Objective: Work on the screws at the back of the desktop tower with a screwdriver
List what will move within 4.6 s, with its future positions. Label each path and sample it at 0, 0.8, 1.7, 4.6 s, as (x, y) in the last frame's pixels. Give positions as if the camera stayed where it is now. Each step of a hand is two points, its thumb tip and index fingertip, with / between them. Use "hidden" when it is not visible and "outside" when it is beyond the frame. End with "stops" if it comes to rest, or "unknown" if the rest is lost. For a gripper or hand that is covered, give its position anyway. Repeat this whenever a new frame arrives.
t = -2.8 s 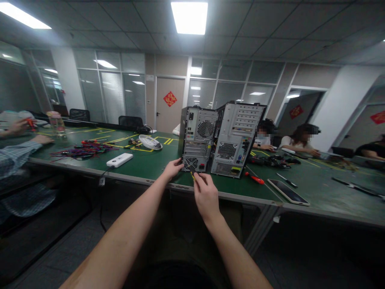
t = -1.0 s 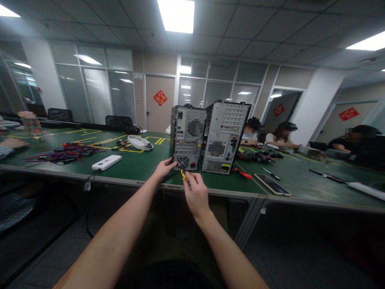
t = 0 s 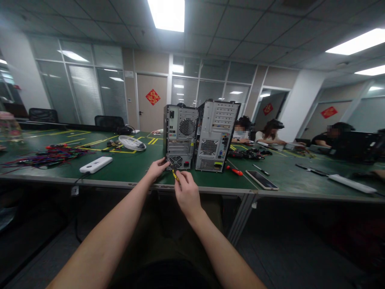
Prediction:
right hand: (178, 179)/(174, 171) (177, 179)/(175, 171) (179, 179)/(178, 171) (175, 171)/(173, 166)

